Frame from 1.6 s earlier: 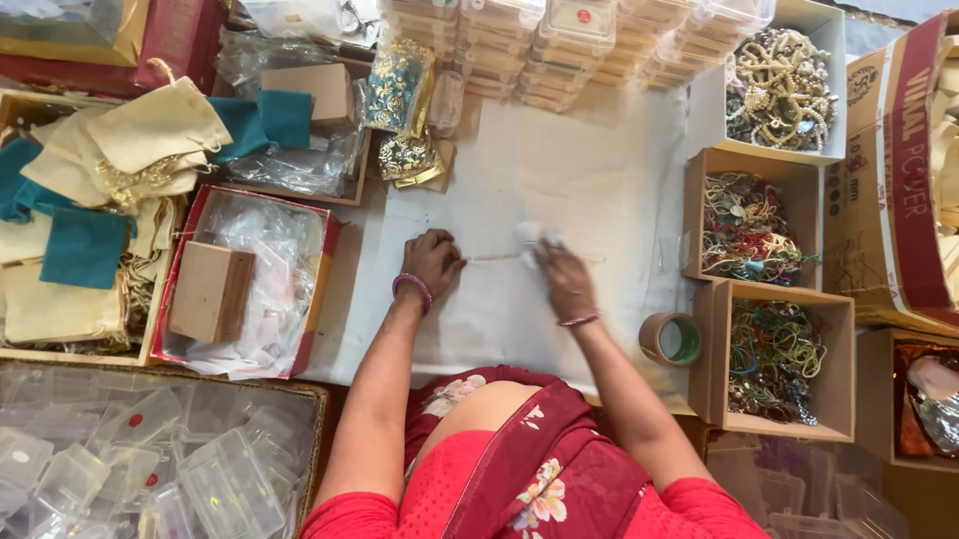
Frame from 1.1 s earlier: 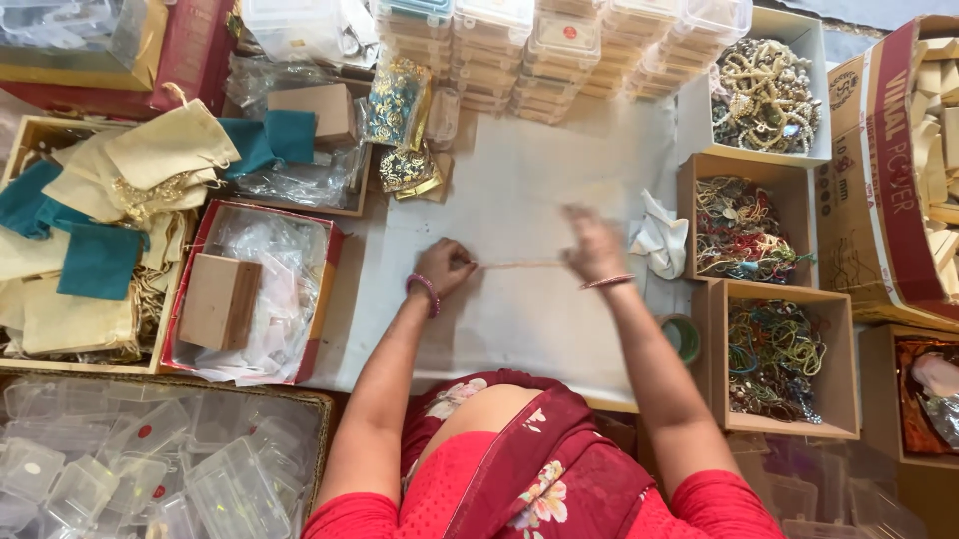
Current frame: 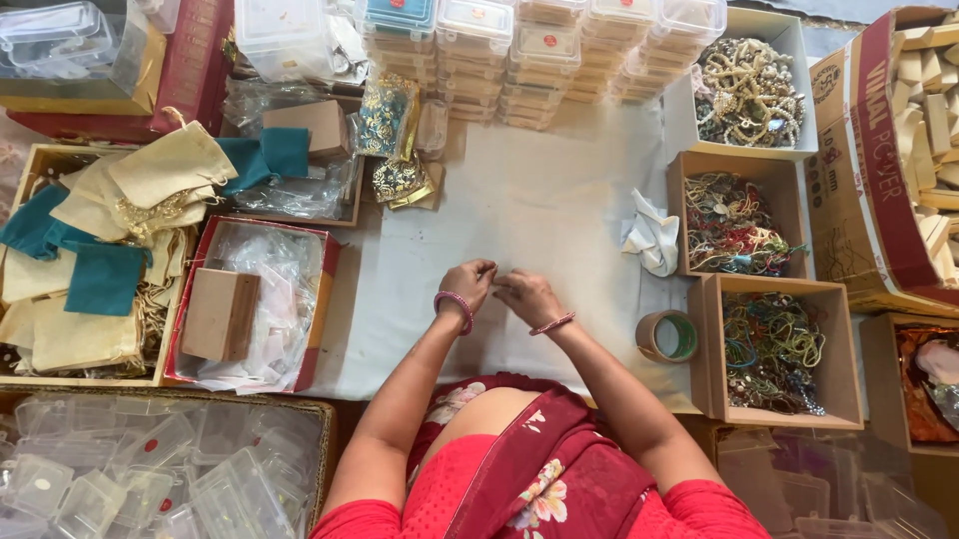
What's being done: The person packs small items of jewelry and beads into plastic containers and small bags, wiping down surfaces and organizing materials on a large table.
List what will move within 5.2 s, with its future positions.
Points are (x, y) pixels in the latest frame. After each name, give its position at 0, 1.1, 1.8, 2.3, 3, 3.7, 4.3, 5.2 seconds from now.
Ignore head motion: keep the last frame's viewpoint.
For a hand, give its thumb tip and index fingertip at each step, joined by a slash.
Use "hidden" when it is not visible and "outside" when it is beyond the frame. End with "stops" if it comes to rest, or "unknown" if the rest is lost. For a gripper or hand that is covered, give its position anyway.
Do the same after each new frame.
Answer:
small clear plastic bag: hidden hidden hidden hidden hidden hidden (375, 173) (503, 264)
left hand: (494, 268)/(493, 266) (505, 278)/(508, 286) (496, 271)/(496, 275) (499, 278)/(497, 275) (499, 283)/(501, 278) (358, 130)/(318, 124) (378, 179)/(368, 169) (511, 285)/(499, 250)
right hand: (496, 291)/(498, 281) (519, 269)/(514, 266) (511, 275)/(508, 270) (511, 275)/(507, 272) (510, 277)/(510, 268) (517, 271)/(514, 264) (512, 262)/(506, 255) (513, 267)/(514, 262)

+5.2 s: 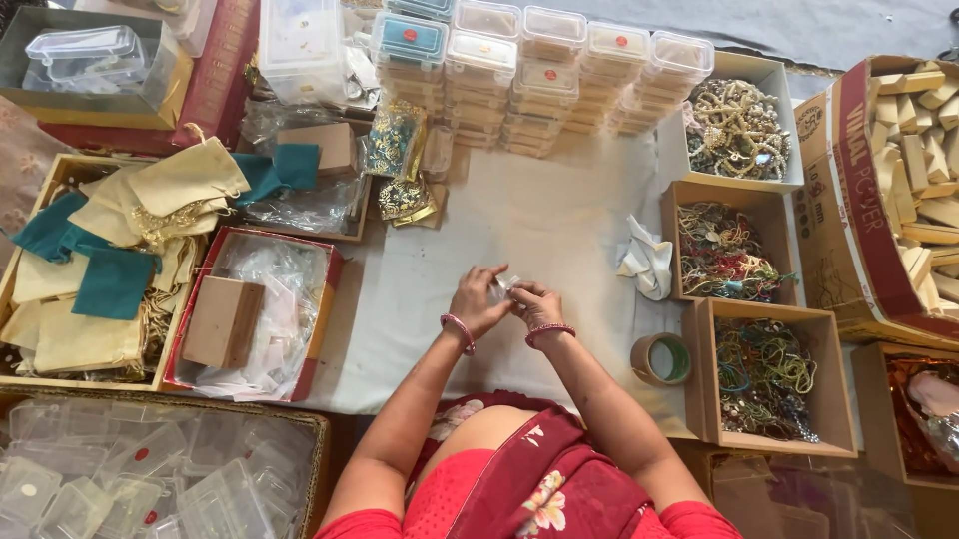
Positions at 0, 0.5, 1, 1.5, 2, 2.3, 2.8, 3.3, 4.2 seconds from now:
small clear plastic bag: (503, 284) (505, 303) (494, 294) (497, 289) (499, 280) (516, 263) (509, 277) stops
teal velvet pouch: (114, 283) (114, 283) (114, 283) (114, 283) (114, 283) (114, 283) (114, 283) (114, 283) (81, 257)
left hand: (511, 304)/(499, 270) (512, 313)/(507, 284) (512, 298)/(497, 278) (513, 292)/(501, 272) (513, 288)/(501, 249) (467, 266)/(436, 225) (272, 241)/(233, 232) (265, 221)/(228, 199) (189, 231)/(144, 209)
right hand: (513, 289)/(514, 284) (506, 297)/(509, 292) (505, 296)/(501, 285) (508, 280)/(508, 274) (506, 288)/(507, 267) (510, 283)/(516, 269) (503, 321)/(510, 280) stops

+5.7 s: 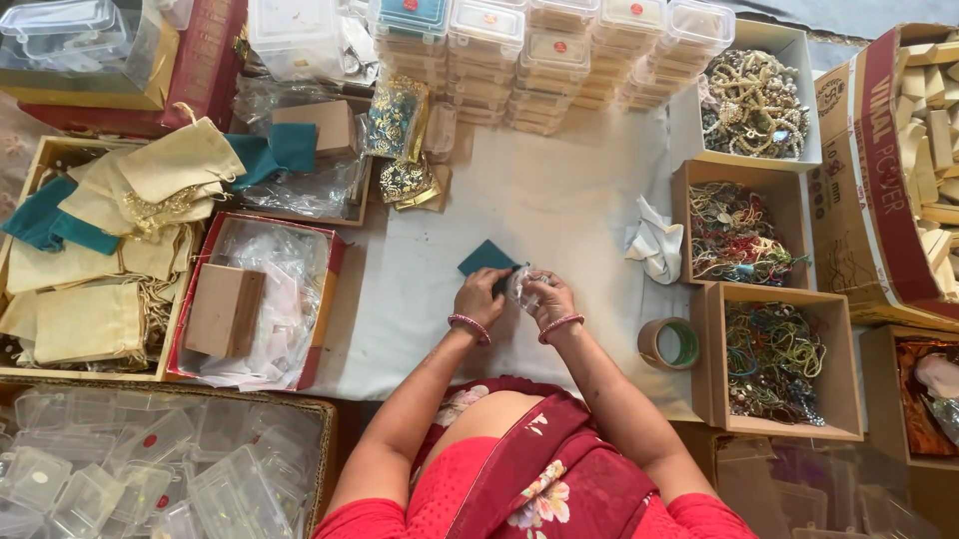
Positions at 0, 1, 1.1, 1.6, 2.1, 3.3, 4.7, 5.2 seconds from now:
white wiping cloth: (655, 243) (655, 243) (655, 243) (655, 243) (655, 243) (504, 245) (511, 253) (578, 232)
teal velvet pouch: (487, 260) (507, 264) (509, 265) (523, 255) (528, 258) (521, 238) (493, 277) (520, 277)
left hand: (500, 291)/(508, 271) (502, 275)/(513, 256) (499, 272)/(514, 256) (502, 243)/(509, 239) (504, 246)/(506, 244) (522, 328)/(520, 288) (499, 286)/(488, 272) (498, 287)/(489, 275)
right hand: (529, 283)/(533, 272) (530, 289)/(529, 273) (530, 281)/(527, 274) (541, 273)/(539, 266) (540, 263)/(538, 253) (520, 272)/(500, 256) (518, 290)/(503, 268) (591, 265)/(579, 246)

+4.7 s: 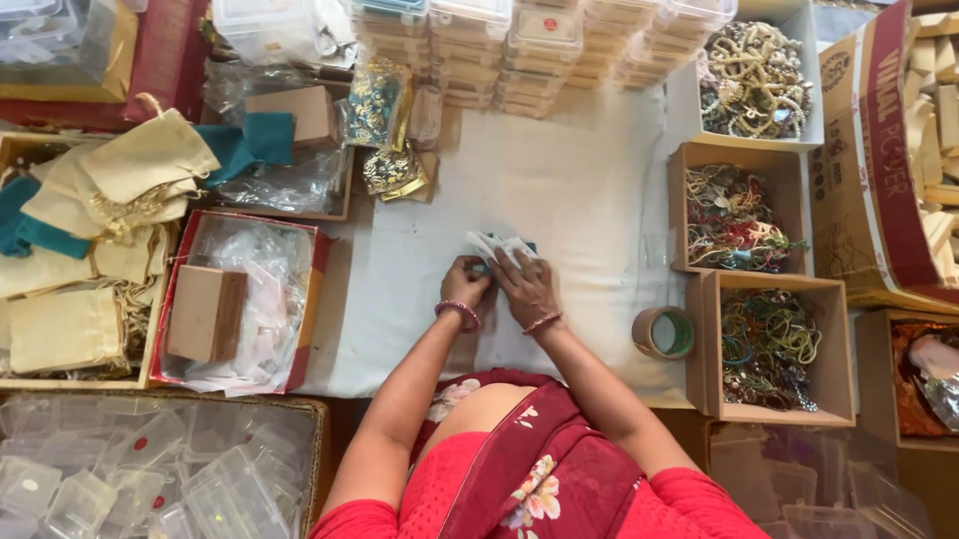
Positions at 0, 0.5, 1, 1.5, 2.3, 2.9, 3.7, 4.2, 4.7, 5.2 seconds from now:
white wiping cloth: (499, 247) (569, 219) (508, 241) (504, 247) (589, 246) (523, 237) (569, 240) (509, 225) (506, 260) (489, 236)
teal velvet pouch: (482, 266) (511, 267) (501, 271) (486, 266) (516, 263) (507, 257) stops
left hand: (489, 276)/(478, 261) (488, 278)/(479, 265) (488, 271)/(477, 265) (487, 269)/(477, 265) (480, 281)/(491, 270) (501, 304)/(500, 272) (501, 299)/(492, 266) stops
right hand: (508, 281)/(492, 259) (584, 252)/(571, 233) (533, 273)/(516, 254) (513, 292)/(495, 275) (591, 272)/(581, 262) (543, 268)/(529, 255) (582, 269)/(568, 260) (530, 253)/(515, 238) (524, 295)/(504, 276) (511, 266)/(495, 257)

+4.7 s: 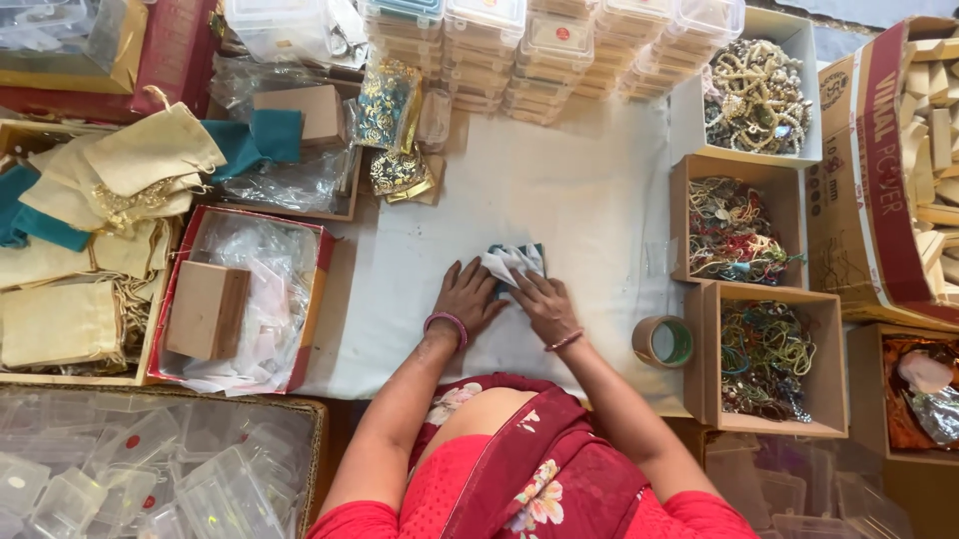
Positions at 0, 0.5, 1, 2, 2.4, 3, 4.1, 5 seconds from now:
white wiping cloth: (514, 264) (497, 239) (571, 231) (616, 251) (616, 251) (616, 251) (616, 251) (600, 238)
teal velvet pouch: (515, 265) (515, 265) (515, 265) (515, 265) (515, 265) (515, 265) (521, 254) (555, 267)
small clear hinged plastic box: hidden hidden hidden (167, 536) (167, 536) hidden (429, 260) (453, 262)
left hand: (505, 303)/(496, 270) (507, 302)/(497, 269) (504, 299)/(491, 266) (458, 336)/(449, 319) (198, 398)/(194, 400) (70, 531)/outside (403, 265)/(399, 241) (549, 277)/(549, 261)
right hand: (531, 299)/(511, 280) (518, 270)/(502, 261) (579, 263)/(573, 250) (516, 303)/(511, 274) (501, 291)/(495, 267) (500, 295)/(495, 268) (531, 289)/(518, 271) (595, 268)/(582, 241)

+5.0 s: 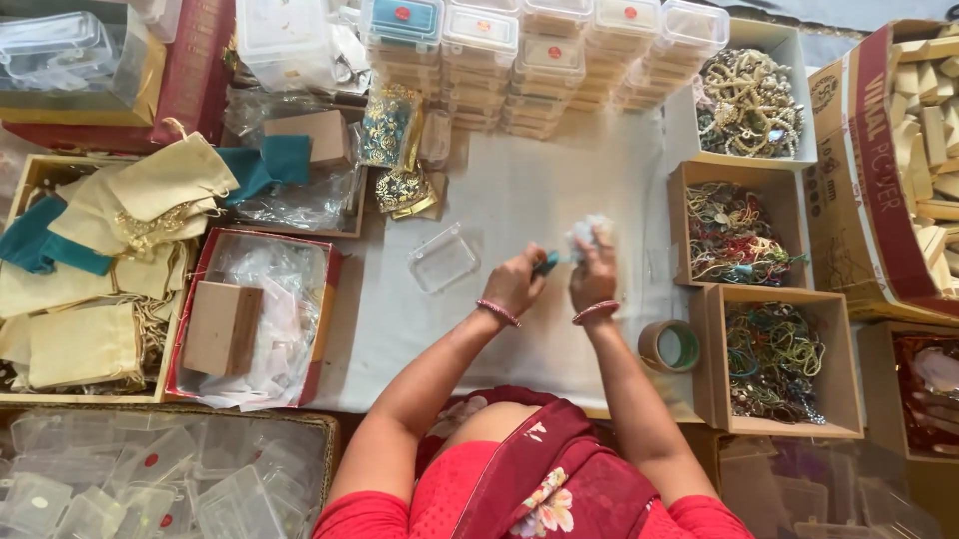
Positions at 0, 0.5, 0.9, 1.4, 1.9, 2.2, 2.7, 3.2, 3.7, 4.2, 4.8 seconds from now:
white wiping cloth: (589, 234) (514, 262) (577, 256) (634, 259) stops
teal velvet pouch: (545, 262) (539, 288) (527, 294) (536, 267) (519, 279) (518, 278) (517, 277) (520, 273) (516, 281) (516, 272) (512, 290)
left hand: (541, 272)/(540, 257) (500, 287)/(493, 263) (507, 284)/(500, 267) (522, 274)/(527, 267) (486, 304)/(488, 299) (487, 300)/(493, 292) (494, 300)/(496, 301) (506, 293)/(511, 286) (498, 313)/(496, 314) (500, 309)/(500, 308) (494, 286)/(500, 276)
right hand: (585, 263)/(572, 237) (519, 304)/(507, 279) (582, 286)/(566, 274) (548, 272)/(544, 263) (542, 311)/(543, 298) (543, 303)/(540, 300) (539, 310)/(533, 298) (528, 312)/(526, 311) (547, 312)/(544, 289) (528, 300)/(529, 302) (526, 291)/(523, 286)

